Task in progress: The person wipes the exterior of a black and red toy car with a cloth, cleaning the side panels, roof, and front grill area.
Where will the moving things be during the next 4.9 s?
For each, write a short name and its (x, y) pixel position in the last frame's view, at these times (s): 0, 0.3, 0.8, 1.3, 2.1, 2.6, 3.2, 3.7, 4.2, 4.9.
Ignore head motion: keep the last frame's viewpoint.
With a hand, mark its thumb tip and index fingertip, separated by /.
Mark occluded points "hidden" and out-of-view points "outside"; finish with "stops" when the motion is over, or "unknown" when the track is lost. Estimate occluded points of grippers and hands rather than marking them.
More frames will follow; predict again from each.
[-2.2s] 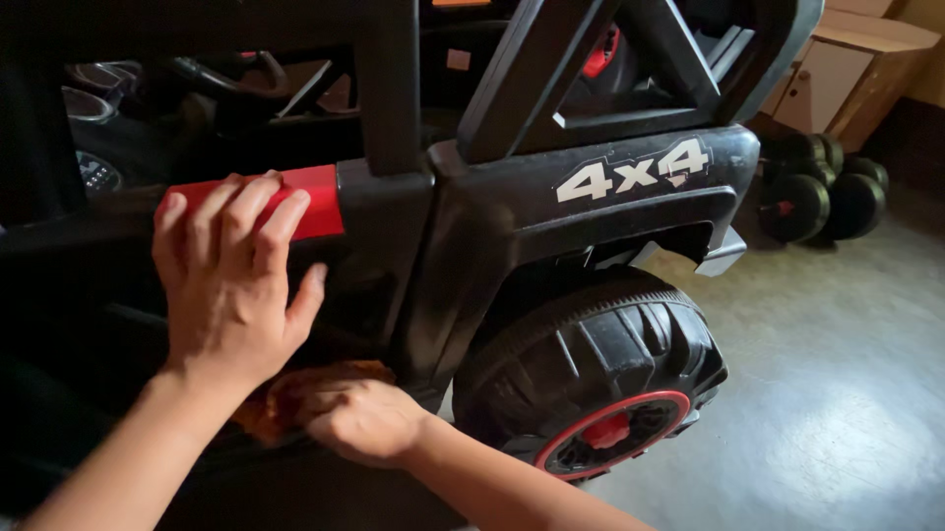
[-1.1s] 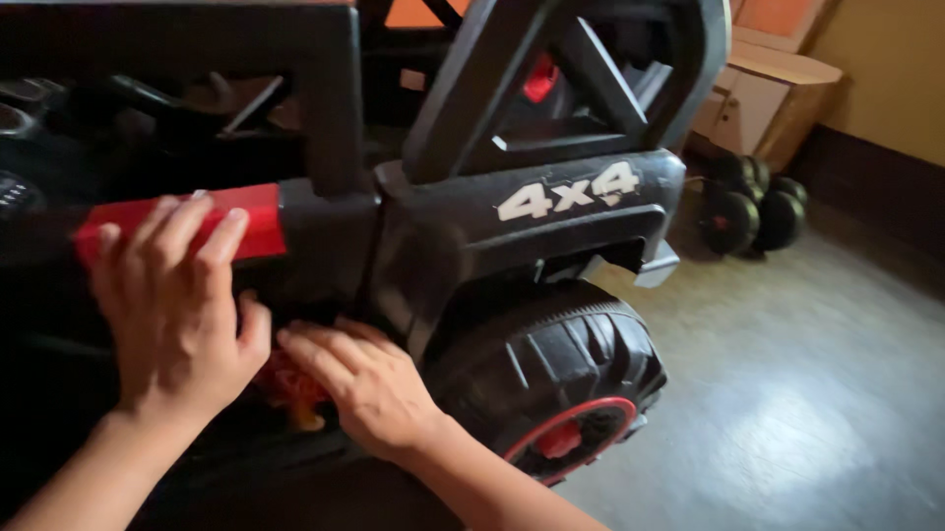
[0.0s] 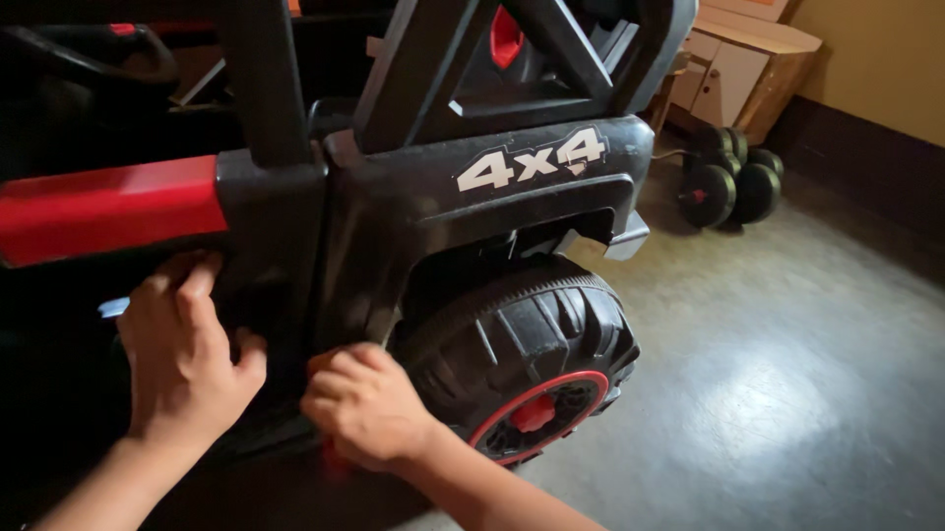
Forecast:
red and orange patterned cloth: (331, 428) (377, 280) (327, 421) (396, 215) (528, 202) (496, 192) (529, 151) (654, 140) (638, 140) (670, 124)
left hand: (245, 332)/(212, 268) (267, 310)/(189, 272) (262, 309)/(204, 249) (360, 236)/(347, 165) (467, 85)/(435, 66) (461, 24)/(410, 33) (448, 48)/(411, 50) (596, 129)/(604, 96) (583, 133)/(578, 103) (580, 142)/(577, 114)
right hand: (324, 429)/(310, 409) (399, 271)/(390, 193) (328, 400)/(301, 354) (395, 224)/(418, 132) (538, 213)/(549, 165) (495, 221)/(519, 171) (507, 181)/(521, 132) (651, 139)/(669, 119) (653, 147)/(650, 132) (658, 137)/(671, 116)

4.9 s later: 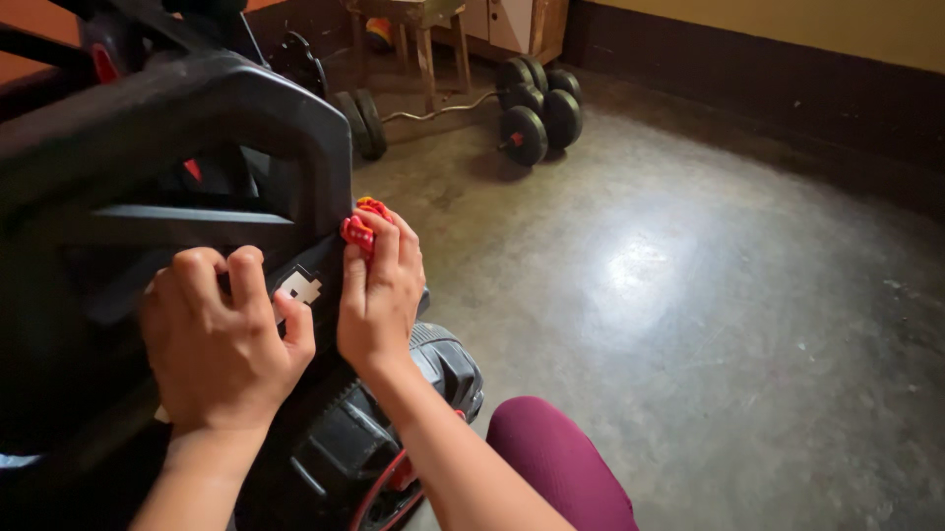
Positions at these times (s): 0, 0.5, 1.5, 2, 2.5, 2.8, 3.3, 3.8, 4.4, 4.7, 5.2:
red and orange patterned cloth: (363, 224) (384, 222) (402, 251) (409, 253) (417, 270) (396, 254) (396, 238) (428, 249) (417, 296) (391, 241) (365, 212)
left hand: (273, 291)/(249, 276) (326, 290)/(329, 232) (357, 342)/(383, 263) (364, 321)/(395, 261) (383, 313)/(394, 247) (384, 313)/(395, 248) (383, 308)/(395, 244) (375, 311)/(385, 247) (374, 309)/(385, 246) (361, 310)/(385, 240) (349, 311)/(389, 237)
right hand: (354, 245)/(363, 212) (397, 230)/(388, 236) (409, 267)/(401, 249) (410, 246)/(397, 234) (414, 262)/(397, 262) (407, 264)/(399, 246) (396, 250)/(386, 253) (431, 262)/(425, 255) (426, 307)/(427, 285) (393, 252)/(388, 231) (375, 227)/(364, 219)

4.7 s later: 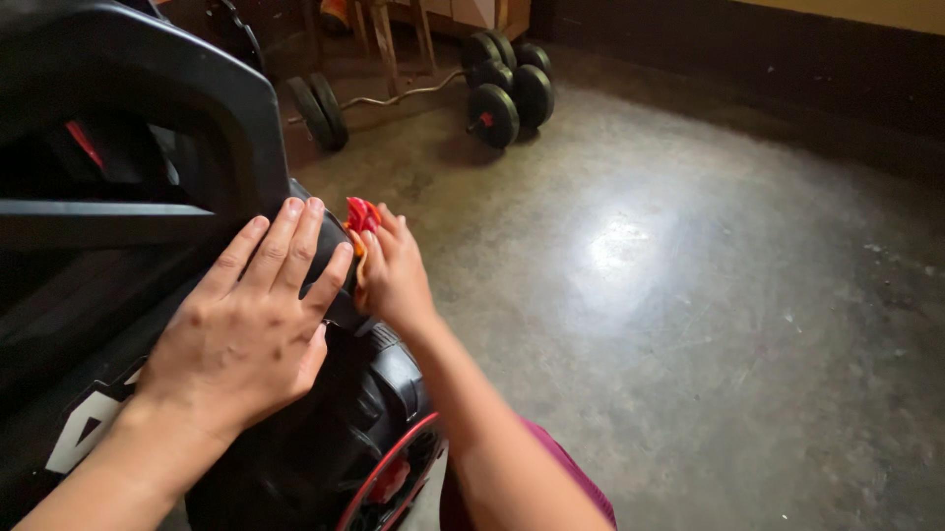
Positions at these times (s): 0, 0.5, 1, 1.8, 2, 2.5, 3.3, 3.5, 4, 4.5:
red and orange patterned cloth: (360, 230) (327, 197) (354, 205) (372, 244) (363, 228) (302, 175) (388, 262) (378, 293) (380, 295) (386, 231)
left hand: (318, 319)/(340, 233) (303, 321)/(345, 228) (307, 320)/(363, 226) (304, 320)/(367, 236) (299, 316)/(365, 234) (326, 316)/(355, 234) (309, 303)/(301, 220) (312, 305)/(302, 226) (315, 304)/(319, 229) (312, 305)/(318, 233)
right hand: (363, 243)/(355, 218) (339, 214)/(328, 205) (363, 215)/(353, 214) (353, 230)/(352, 227) (366, 235)/(359, 230) (314, 217)/(311, 171) (372, 294)/(372, 258) (375, 335)/(373, 289) (381, 320)/(389, 268) (388, 246)/(370, 233)

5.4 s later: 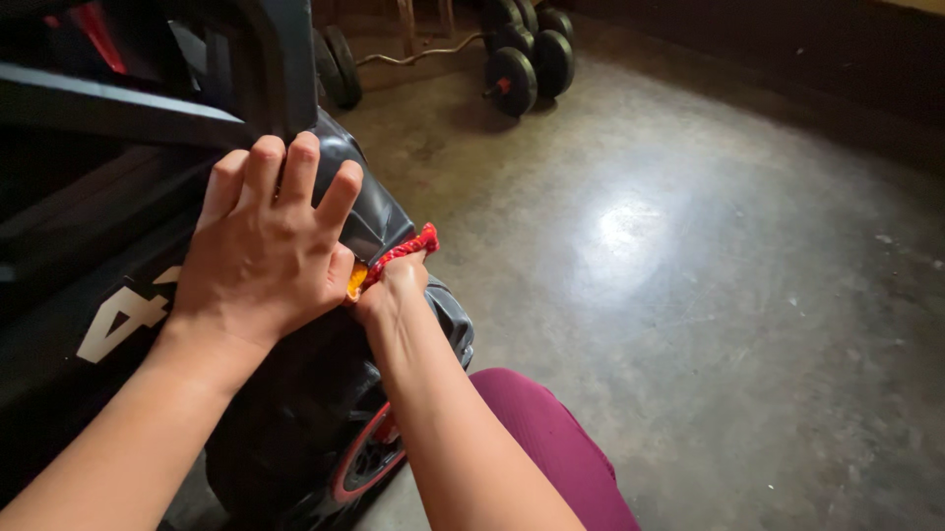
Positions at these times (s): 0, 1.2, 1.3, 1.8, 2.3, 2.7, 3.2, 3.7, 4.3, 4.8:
red and orange patterned cloth: (393, 257) (402, 203) (402, 213) (397, 233) (390, 222) (403, 237) (394, 210) (399, 267) (365, 320) (421, 208)
right hand: (417, 230)/(366, 224) (402, 198)/(397, 199) (403, 208)/(404, 206) (384, 178)/(369, 169) (400, 192)/(391, 178) (388, 257)/(392, 223) (390, 220)/(393, 206) (403, 229)/(396, 211) (390, 292)/(384, 265) (433, 211)/(412, 203)

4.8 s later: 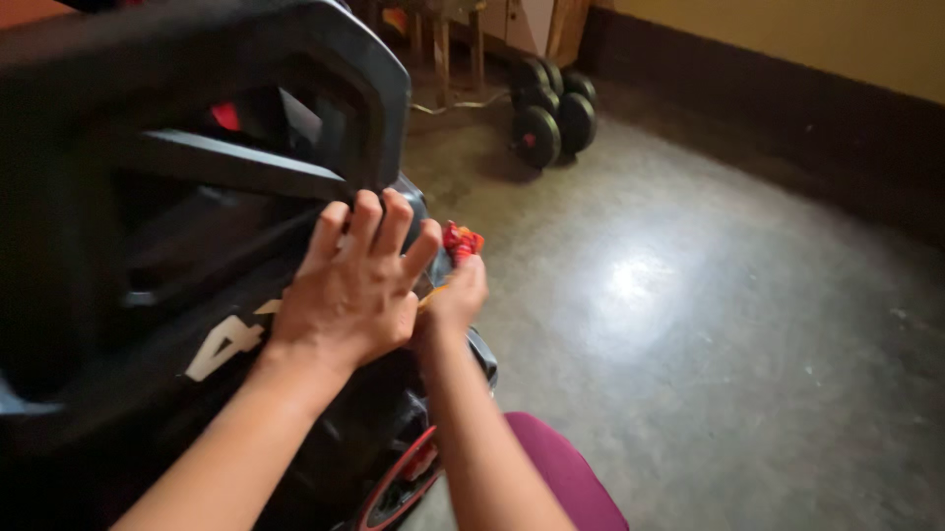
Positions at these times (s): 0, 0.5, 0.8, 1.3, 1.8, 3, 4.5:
red and orange patterned cloth: (459, 248) (401, 173) (405, 188) (216, 280) (326, 251) outside outside
left hand: (405, 277)/(419, 221) (343, 292)/(357, 241) (143, 380)/(37, 386) (102, 406)/(33, 387) (130, 423)/(60, 385) (128, 430)/outside (100, 234)/(40, 224)
right hand: (470, 251)/(450, 242) (404, 192)/(397, 177) (409, 197)/(406, 181) (206, 345)/(214, 286) (367, 299)/(348, 267) outside/(51, 97) (3, 59)/(48, 47)

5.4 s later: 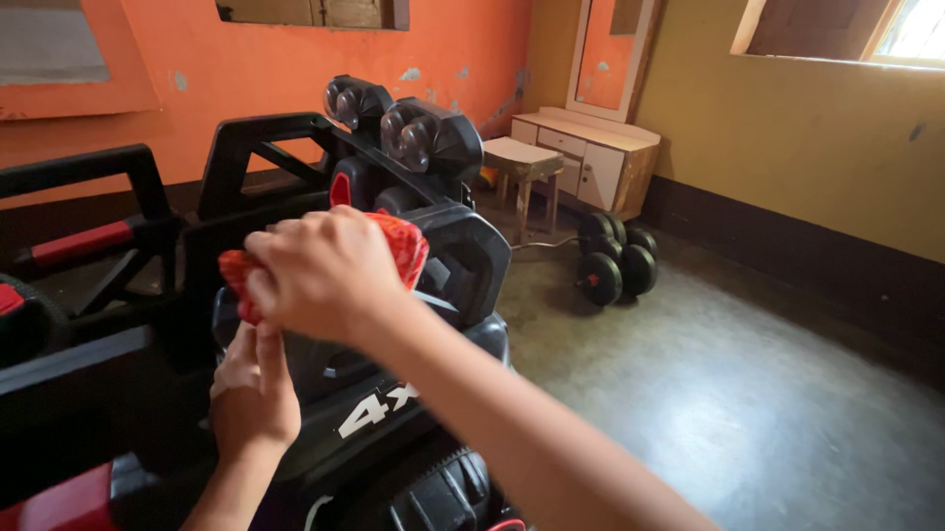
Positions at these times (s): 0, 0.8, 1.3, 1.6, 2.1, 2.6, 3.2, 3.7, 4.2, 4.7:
red and orange patterned cloth: (376, 248) (435, 202) (397, 259) (351, 229) (530, 284) (455, 244) (479, 229) (487, 231) (477, 258) (492, 269)
left hand: (267, 328)/(282, 339) (256, 324)/(276, 334) (252, 324)/(248, 300) (274, 290)/(269, 270) (423, 226)/(360, 236) (403, 208)/(373, 222) (449, 235)/(395, 236) (456, 242)/(380, 257) (464, 243)/(385, 252) (462, 243)/(381, 259)
right hand: (259, 272)/(277, 267) (440, 199)/(442, 194) (330, 222)/(335, 226) (320, 237)/(333, 224) (561, 260)/(562, 243) (433, 187)/(418, 186) (461, 242)/(492, 221) (508, 183)/(482, 192) (499, 236)/(502, 236) (521, 236)/(498, 247)

